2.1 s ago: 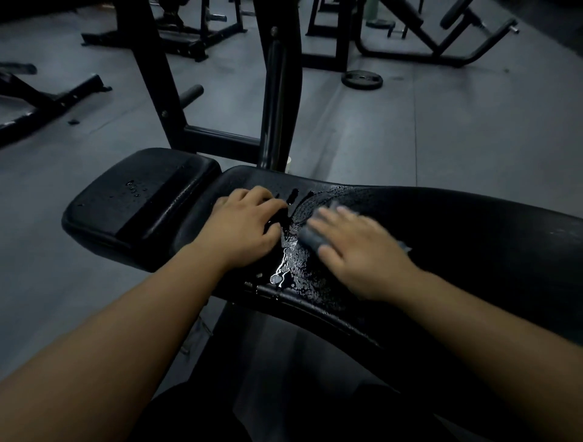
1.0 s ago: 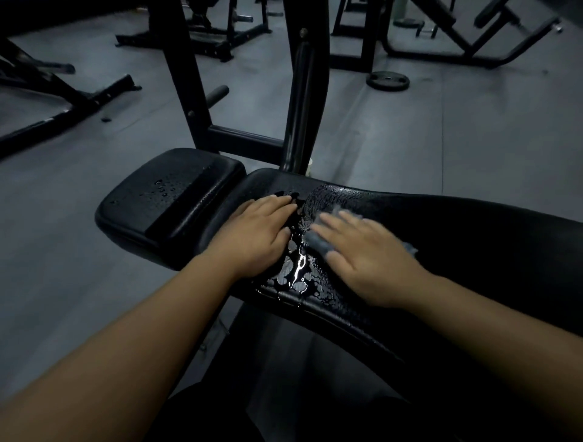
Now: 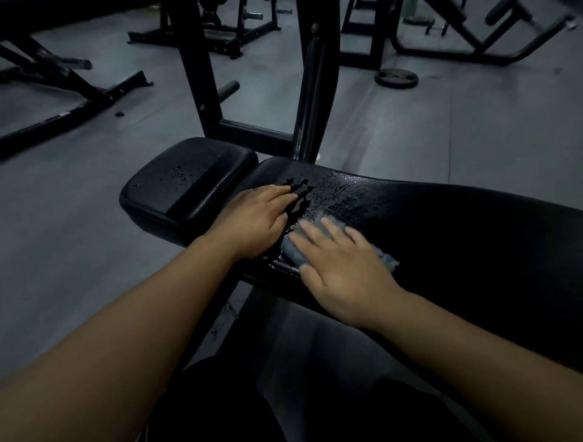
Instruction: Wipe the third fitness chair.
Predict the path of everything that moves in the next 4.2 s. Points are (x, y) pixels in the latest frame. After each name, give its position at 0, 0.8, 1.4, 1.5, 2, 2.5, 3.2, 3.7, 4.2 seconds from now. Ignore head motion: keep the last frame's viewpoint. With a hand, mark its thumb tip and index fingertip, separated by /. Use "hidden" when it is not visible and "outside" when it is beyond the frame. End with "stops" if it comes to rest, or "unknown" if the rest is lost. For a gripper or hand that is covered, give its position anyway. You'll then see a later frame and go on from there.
blue-grey cleaning cloth: (324, 246) (300, 239) (314, 196) (297, 206) (299, 219) (306, 193) (298, 198) (275, 184) (257, 214)
left hand: (286, 212)/(295, 191) (272, 208)/(284, 188) (273, 209)/(283, 187) (272, 210)/(279, 189) (262, 202)/(270, 184) (260, 198)/(267, 177) (248, 199)/(257, 178) (243, 202)/(251, 182) (233, 205)/(240, 184)
right hand: (303, 263)/(290, 229) (296, 237)/(286, 210) (308, 184)/(306, 165) (289, 200)/(284, 178) (298, 214)/(288, 190) (298, 181)/(299, 161) (293, 191)/(290, 171) (260, 194)/(262, 171) (255, 215)/(249, 191)

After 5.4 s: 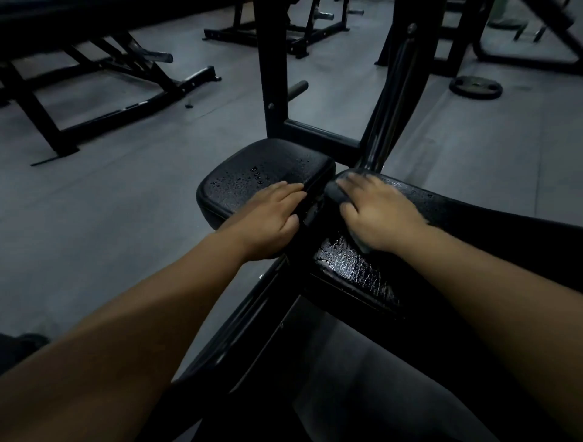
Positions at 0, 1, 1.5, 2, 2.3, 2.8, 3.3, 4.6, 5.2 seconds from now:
blue-grey cleaning cloth: (346, 202) (315, 249) (328, 200) (319, 174) (282, 174) (270, 160) (239, 172) (260, 159) (259, 150)
left hand: (297, 213)/(303, 190) (284, 215)/(291, 187) (285, 210)/(288, 183) (269, 201)/(274, 182) (265, 200)/(263, 189) (260, 203)/(243, 180) (261, 205)/(240, 176) (247, 243)/(210, 180) (246, 236)/(214, 172)
right hand: (342, 203)/(336, 183) (311, 250)/(299, 219) (329, 198)/(323, 187) (293, 173)/(301, 156) (286, 180)/(282, 160) (262, 166)/(259, 149) (243, 178)/(234, 158) (260, 168)/(260, 153) (255, 155)/(260, 143)

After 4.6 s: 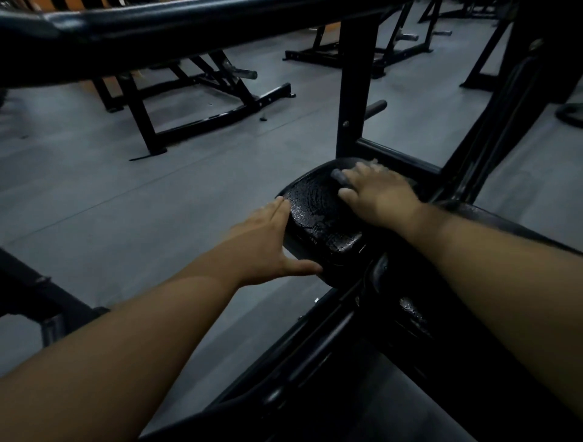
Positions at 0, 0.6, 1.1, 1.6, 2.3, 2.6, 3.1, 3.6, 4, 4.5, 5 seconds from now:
blue-grey cleaning cloth: (342, 177) (341, 167) (295, 216) (326, 216) (333, 196) (305, 212) (298, 174) (351, 176) (348, 186) (352, 197) (473, 190)
left hand: (322, 268)/(290, 194) (321, 259)/(295, 186) (317, 253)/(294, 204) (325, 252)/(301, 197) (317, 247)/(288, 182) (318, 245)/(297, 180) (311, 226)/(292, 184) (323, 254)/(301, 183) (331, 249)/(304, 181) (365, 275)/(346, 199) (399, 256)/(369, 195)
right hand: (341, 186)/(341, 170) (337, 173)/(341, 160) (308, 208)/(278, 195) (349, 233)/(314, 222) (362, 172)/(350, 170) (307, 194)/(310, 189) (291, 173)/(300, 174) (362, 177)/(360, 158) (357, 188)/(362, 170) (367, 200)/(358, 198) (475, 153)/(457, 165)

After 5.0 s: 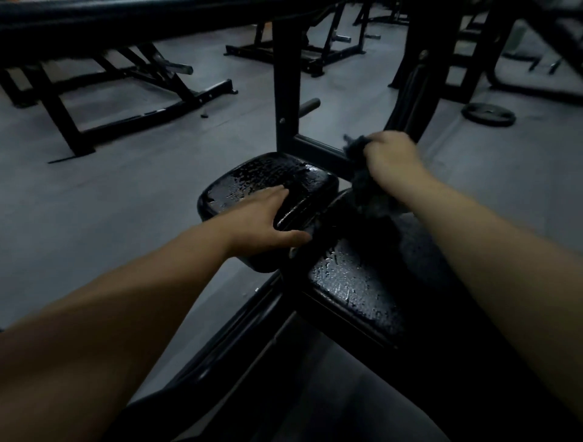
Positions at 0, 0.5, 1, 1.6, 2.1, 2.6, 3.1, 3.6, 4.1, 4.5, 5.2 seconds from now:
blue-grey cleaning cloth: (368, 178) (339, 211) (357, 222) (420, 283) (428, 325) (479, 403) (484, 254) outside outside outside outside
left hand: (308, 238)/(287, 187) (290, 239)/(298, 204) (329, 253)/(329, 215) (368, 269)/(365, 228) (392, 292)/(395, 247) (417, 297)/(414, 255) (491, 326)/(471, 274) (579, 360)/(556, 306) (569, 366)/(549, 306) (556, 363)/(544, 310) outside
right hand: (367, 147)/(355, 158) (347, 213)/(344, 200) (363, 218)/(363, 195) (393, 288)/(373, 248) (448, 344)/(412, 285) (487, 430)/(436, 350) (489, 259)/(480, 231) outside/(559, 338) outside outside outside

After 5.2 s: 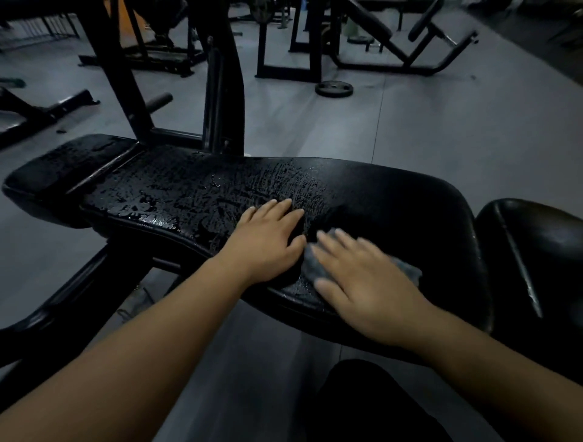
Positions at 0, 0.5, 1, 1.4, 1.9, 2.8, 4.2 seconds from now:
blue-grey cleaning cloth: (328, 264) (364, 236) (369, 177) (371, 202) (409, 219) (553, 212) (504, 205)
left hand: (304, 233)/(304, 205) (329, 222)/(328, 198) (345, 216)/(339, 190) (341, 223)/(334, 195) (396, 247)/(392, 214) (456, 262)/(456, 231) (504, 263)/(492, 244)
right hand: (316, 277)/(305, 238) (375, 239)/(363, 210) (369, 177)/(371, 164) (377, 205)/(372, 184) (415, 226)/(417, 200) (570, 198)/(545, 210) (512, 211)/(507, 200)

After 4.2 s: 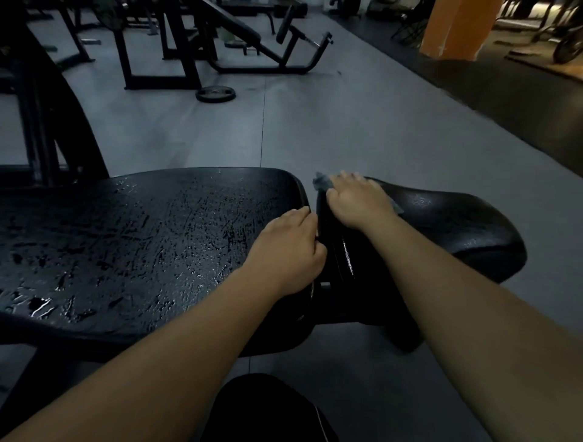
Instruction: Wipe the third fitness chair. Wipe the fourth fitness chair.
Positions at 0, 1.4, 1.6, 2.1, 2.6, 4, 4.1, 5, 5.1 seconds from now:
blue-grey cleaning cloth: (328, 185) (405, 186) (382, 177) (426, 212) outside hidden hidden hidden hidden
left hand: (316, 238)/(313, 223) (371, 224)/(364, 196) (381, 207)/(376, 181) (397, 202)/(389, 173) outside unknown
right hand: (331, 189)/(332, 180) (405, 192)/(408, 187) (382, 179)/(382, 180) (432, 224)/(435, 213) outside unknown

